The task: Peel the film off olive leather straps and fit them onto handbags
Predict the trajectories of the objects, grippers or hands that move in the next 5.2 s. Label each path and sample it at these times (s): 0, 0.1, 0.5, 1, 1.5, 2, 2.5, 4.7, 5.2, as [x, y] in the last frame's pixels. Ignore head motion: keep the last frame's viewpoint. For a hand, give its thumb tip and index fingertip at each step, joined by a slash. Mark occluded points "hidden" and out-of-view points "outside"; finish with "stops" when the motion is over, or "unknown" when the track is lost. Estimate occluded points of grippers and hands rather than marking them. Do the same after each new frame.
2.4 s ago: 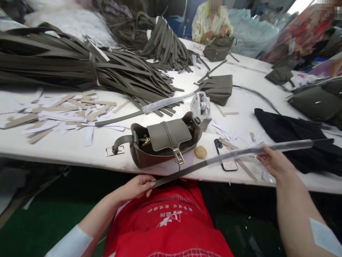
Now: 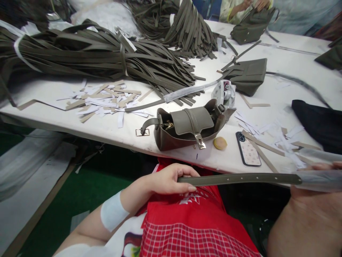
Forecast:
olive leather strap with translucent film sleeve: [313, 180] [315, 178] [308, 167] [280, 160] [256, 158] [255, 160] [251, 162] [187, 182] [179, 181]
left hand: [198, 191]/[201, 185] [199, 192]/[202, 186] [202, 194]/[205, 186] [198, 186]/[200, 180] [205, 183]/[206, 178] [195, 192]/[196, 177] [194, 190]/[195, 176] unknown

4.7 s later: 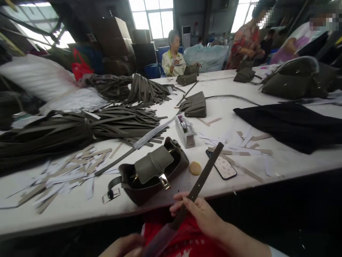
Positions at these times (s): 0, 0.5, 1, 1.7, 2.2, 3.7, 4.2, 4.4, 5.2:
olive leather strap with translucent film sleeve: [159, 241] [157, 243] [155, 252] [169, 239] [182, 230] [140, 239] [141, 240] [142, 241] [173, 233]
right hand: [185, 197]/[176, 199] [196, 186]/[188, 195] [207, 182]/[205, 198] [200, 193]/[200, 210] [205, 192]/[203, 209] [214, 212]/[213, 205] [209, 212]/[204, 205] [203, 207]/[203, 208] [193, 195]/[194, 205]

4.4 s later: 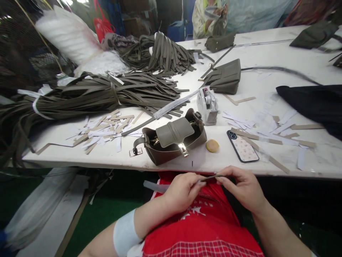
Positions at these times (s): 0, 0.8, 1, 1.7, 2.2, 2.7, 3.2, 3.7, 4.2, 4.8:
olive leather strap with translucent film sleeve: [160, 188] [189, 190] [192, 189] [188, 189] [149, 191] [163, 192] [179, 203] [175, 206] [176, 208] [177, 209]
left hand: [203, 183]/[205, 185] [208, 172]/[208, 184] [208, 174]/[209, 183] [202, 174]/[205, 182] [195, 179]/[204, 175] [204, 190]/[208, 175] [193, 191]/[193, 198] [189, 194]/[192, 192] stops
right hand: [218, 178]/[217, 180] [213, 166]/[210, 174] [212, 166]/[211, 174] [219, 161]/[219, 171] [218, 175]/[215, 172] [227, 188]/[228, 187] [201, 184]/[195, 175] [197, 175]/[190, 166] [199, 174]/[191, 166] [198, 180]/[192, 167]

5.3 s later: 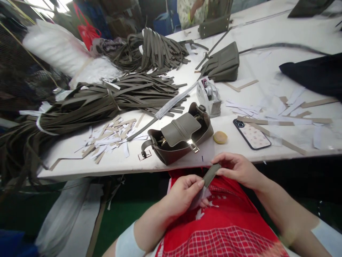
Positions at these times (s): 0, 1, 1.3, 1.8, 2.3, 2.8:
olive leather strap with translucent film sleeve: [197, 198] [156, 159] [147, 175] [145, 177] [149, 169] hidden
left hand: [206, 180]/[205, 189] [204, 102]/[198, 117] [200, 115]/[195, 125] [191, 116]/[189, 123] [196, 117]/[194, 121] [188, 112]/[186, 119]
right hand: [216, 173]/[212, 165] [198, 113]/[195, 113] [201, 121]/[197, 117] [196, 120]/[192, 117] [195, 120]/[192, 119] [194, 117]/[191, 113]

